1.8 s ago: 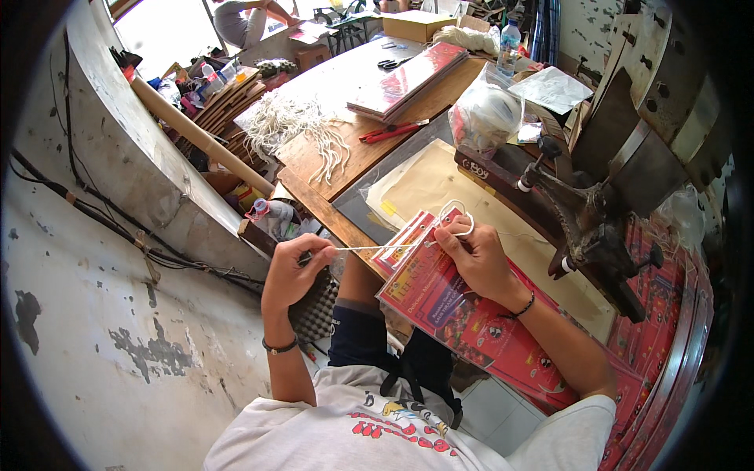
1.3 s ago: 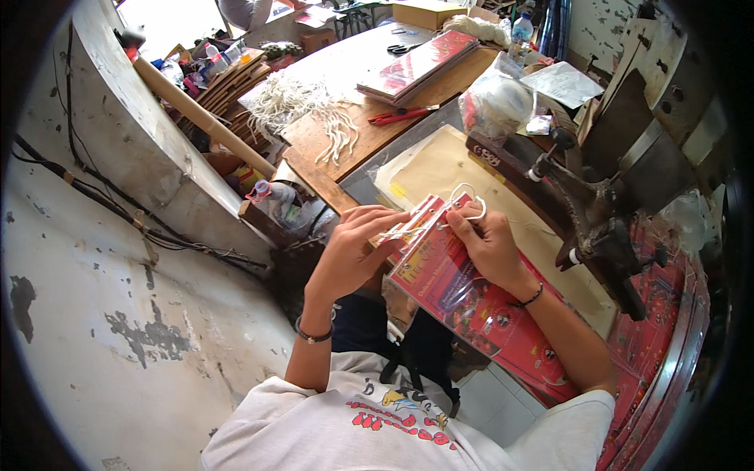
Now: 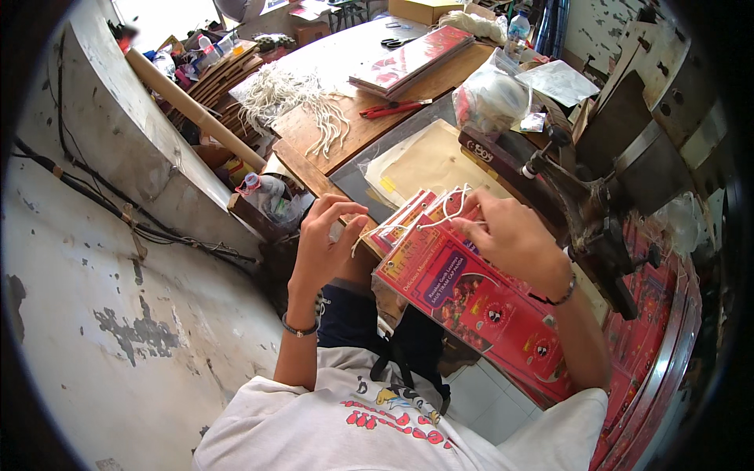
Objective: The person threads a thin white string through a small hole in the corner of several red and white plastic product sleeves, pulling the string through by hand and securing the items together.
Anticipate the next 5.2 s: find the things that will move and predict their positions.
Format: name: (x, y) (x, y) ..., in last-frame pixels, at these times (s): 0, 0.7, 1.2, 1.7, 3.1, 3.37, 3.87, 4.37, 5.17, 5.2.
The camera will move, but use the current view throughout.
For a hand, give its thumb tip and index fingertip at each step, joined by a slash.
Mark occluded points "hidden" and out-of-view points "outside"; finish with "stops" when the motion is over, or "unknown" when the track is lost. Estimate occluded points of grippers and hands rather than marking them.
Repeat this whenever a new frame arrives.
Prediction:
bundle of red plastic product sleeves: (489, 309) (492, 294) (495, 292) (493, 296) (491, 291) (493, 292) (495, 292) (498, 289) stops
white string with knotted end: (454, 206) (442, 222) (445, 206) (440, 206) (439, 211) (437, 218) (436, 222) (438, 222) (446, 210) (444, 213)
left hand: (361, 215)/(360, 208) (388, 298)/(379, 269) (397, 282)/(396, 262) (400, 263)/(401, 250) (389, 262)/(379, 249) (392, 290)/(388, 271) (397, 295)/(389, 269) (399, 292)/(391, 262) (392, 265)/(392, 252) (392, 267)/(392, 253)
right hand: (459, 224)/(473, 212) (413, 259)/(403, 251) (418, 251)/(417, 237) (413, 253)/(410, 238) (406, 258)/(408, 251) (407, 261)/(406, 253) (405, 266)/(403, 256) (402, 267)/(400, 256) (405, 263)/(403, 242) (404, 265)/(401, 245)

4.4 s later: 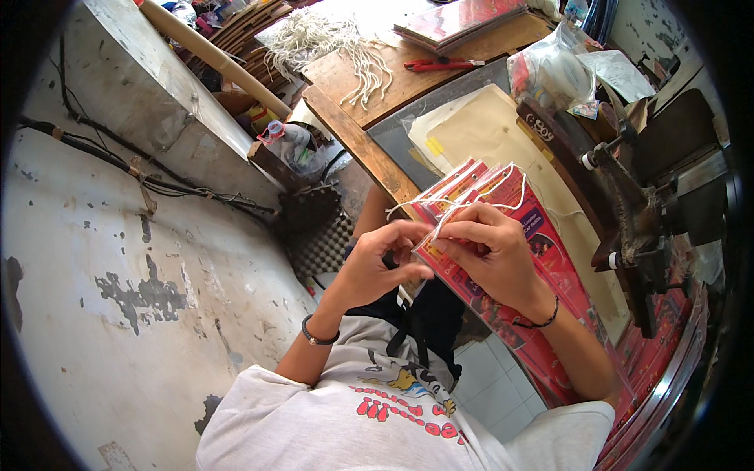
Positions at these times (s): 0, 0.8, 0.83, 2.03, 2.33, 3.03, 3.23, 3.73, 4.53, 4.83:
white string with knotted end: (489, 200) (502, 188) (499, 192) (498, 212) stops
left hand: (435, 272)/(429, 236) (432, 241)/(433, 227) (431, 243)/(433, 229) (434, 246)/(425, 240) (433, 240)/(427, 230) (426, 249)/(430, 235) (431, 242)/(428, 235) (439, 244)/(436, 222) (427, 239)/(424, 231) (434, 242)/(435, 224)
right hand: (443, 245)/(442, 233) (449, 243)/(451, 220) (447, 245)/(448, 222) (447, 242)/(451, 233) (444, 243)/(451, 234) (444, 243)/(448, 235) (444, 244)/(450, 233) (449, 239)/(450, 227) stops

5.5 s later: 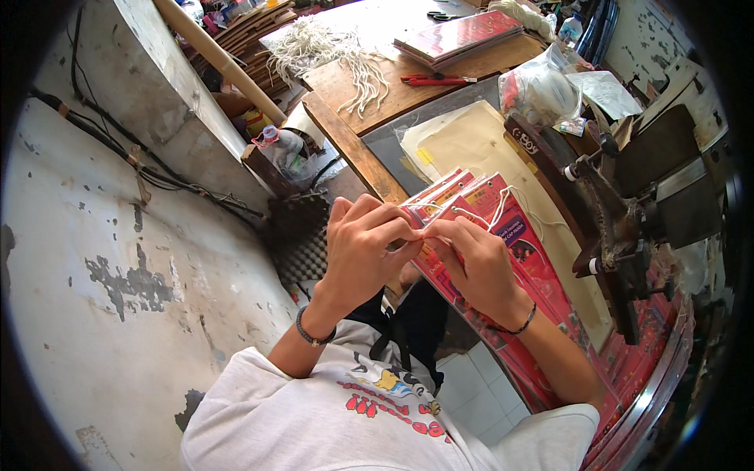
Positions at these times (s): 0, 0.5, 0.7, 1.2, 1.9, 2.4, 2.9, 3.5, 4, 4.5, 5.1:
bundle of red plastic product sleeves: (533, 294) (534, 292) (543, 300) (570, 275) (565, 272) (563, 272) (564, 273) (561, 277) (556, 280) (553, 279) (539, 297)
white string with knotted end: (481, 219) (480, 215) (501, 205) (544, 188) (524, 194) (524, 196) (524, 197) (526, 196) (523, 195) (525, 197) (490, 197)
left hand: (419, 241)/(414, 236) (416, 254)/(411, 255) (439, 242)/(432, 234) (482, 221)/(467, 186) (470, 227)/(458, 196) (456, 232)/(456, 198) (449, 218)/(462, 197) (452, 216)/(459, 200) (448, 215)/(454, 197) (446, 214)/(456, 201) (424, 193)/(427, 188)
right hand: (433, 241)/(434, 230) (442, 234)/(442, 223) (463, 224)/(465, 209) (502, 197)/(508, 189) (482, 206)/(487, 200) (479, 207)/(484, 197) (479, 206)/(479, 199) (479, 208)/(481, 199) (480, 211)/(484, 198) (475, 212)/(479, 203) (498, 191)/(518, 172)

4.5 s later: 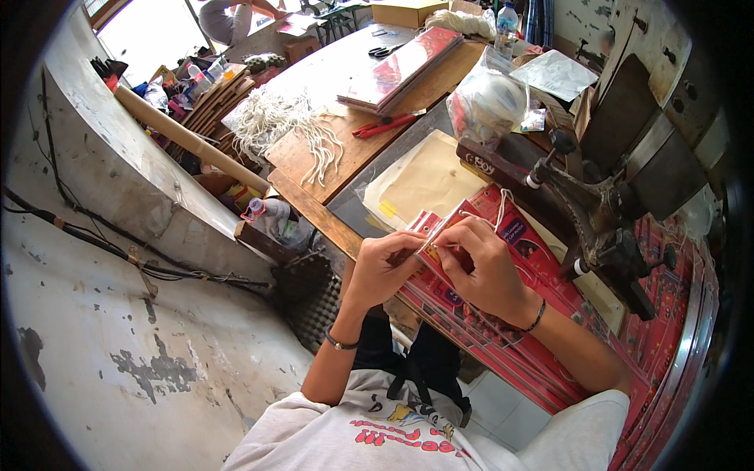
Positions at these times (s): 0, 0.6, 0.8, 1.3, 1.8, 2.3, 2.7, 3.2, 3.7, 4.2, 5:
bundle of red plastic product sleeves: (536, 294) (525, 316) (525, 315) (539, 310) (538, 314) (524, 323) (518, 311) (534, 318) (518, 315) (519, 306) (524, 321)
white string with knotted end: (489, 223) (455, 232) (444, 245) (444, 245) (444, 245) (444, 245) (443, 229) (463, 211) (422, 216) (507, 200) (615, 268)
thin white string: hidden (420, 241) (421, 243) (436, 243) (438, 258) (425, 259) (423, 247) (421, 228) (417, 205) (497, 193) (599, 273)
left hand: (421, 258)/(427, 243) (394, 243)/(395, 239) (389, 246)/(388, 243) (378, 241)/(374, 241) (363, 255)/(360, 256) (337, 247)/(338, 246) (392, 288)/(390, 261) (393, 252)/(395, 247) (427, 276)/(419, 235) (420, 281)/(420, 225) (442, 286)/(451, 240)
right hand: (442, 252)/(444, 242) (462, 224)/(479, 197) (475, 226)/(501, 196) (499, 245)/(517, 213) (489, 239)/(519, 211) (494, 240)/(507, 221) (405, 287)/(402, 258) (399, 272)/(404, 258) (426, 220)/(422, 216) (578, 137)/(554, 119) (664, 162)/(633, 141)

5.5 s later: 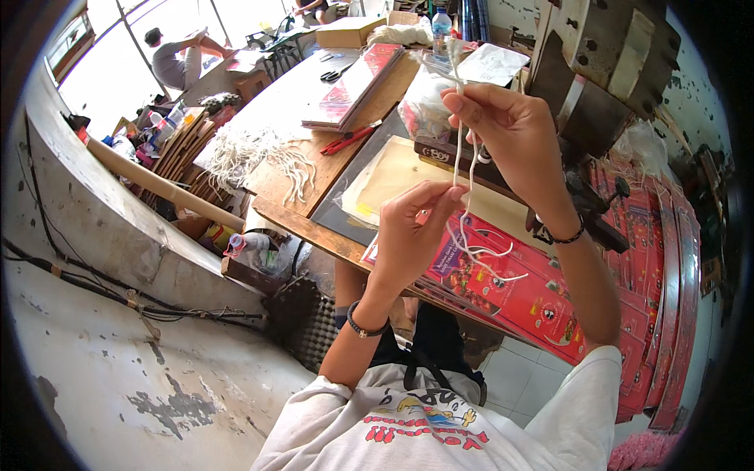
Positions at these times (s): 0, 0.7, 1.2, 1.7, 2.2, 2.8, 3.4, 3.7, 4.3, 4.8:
white string with knotted end: (471, 183) (355, 98) (451, 166) (441, 255) (450, 256) (472, 263) (390, 186) (450, 227) (467, 236) (458, 254)
thin white string: (456, 177) (333, 166) stops
left hand: (457, 192)/(459, 186) (314, 159)/(314, 161) (350, 166)/(342, 147) (423, 184)/(425, 169) (387, 189)/(394, 186) (420, 212)/(420, 197) (274, 217)/(278, 217) (385, 227)/(386, 220) (409, 217)/(402, 205) (429, 230)/(415, 216)
right hand: (449, 103)/(444, 105) outside (434, 51)/(424, 42) (432, 188)/(430, 174) (441, 198)/(441, 188) (451, 195)/(449, 185) (502, 164)/(502, 157) (483, 180)/(471, 145) (448, 183)/(446, 176) (431, 198)/(425, 193)

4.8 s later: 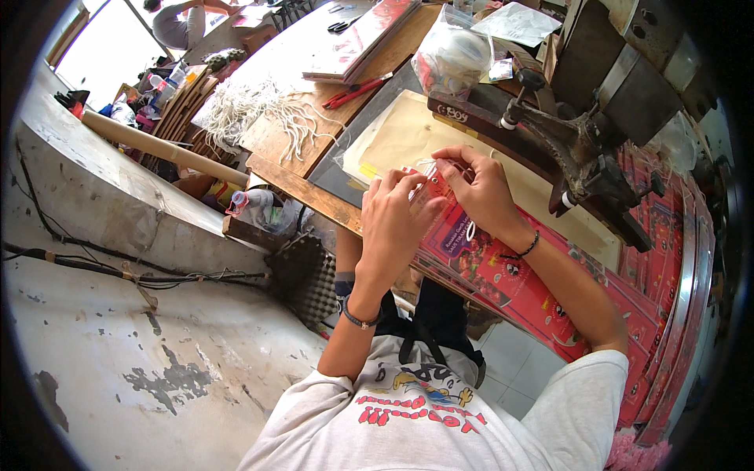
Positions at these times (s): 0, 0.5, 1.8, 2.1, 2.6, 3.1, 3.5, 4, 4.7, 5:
left hand: (439, 199)/(424, 182) (408, 166)/(423, 161) (430, 213)/(438, 169) (435, 207)/(438, 168) (440, 195)/(442, 172) (439, 185)/(439, 170) (436, 172)/(433, 165) (435, 184)/(436, 166) (431, 182)/(432, 170) (428, 182)/(433, 169)
right hand: (443, 163)/(437, 157) (446, 155)/(438, 149) (453, 175)/(461, 169) (451, 175)/(457, 168) (454, 166)/(458, 160) (452, 165)/(453, 161) (452, 159)/(446, 145) (450, 168)/(449, 160) stops

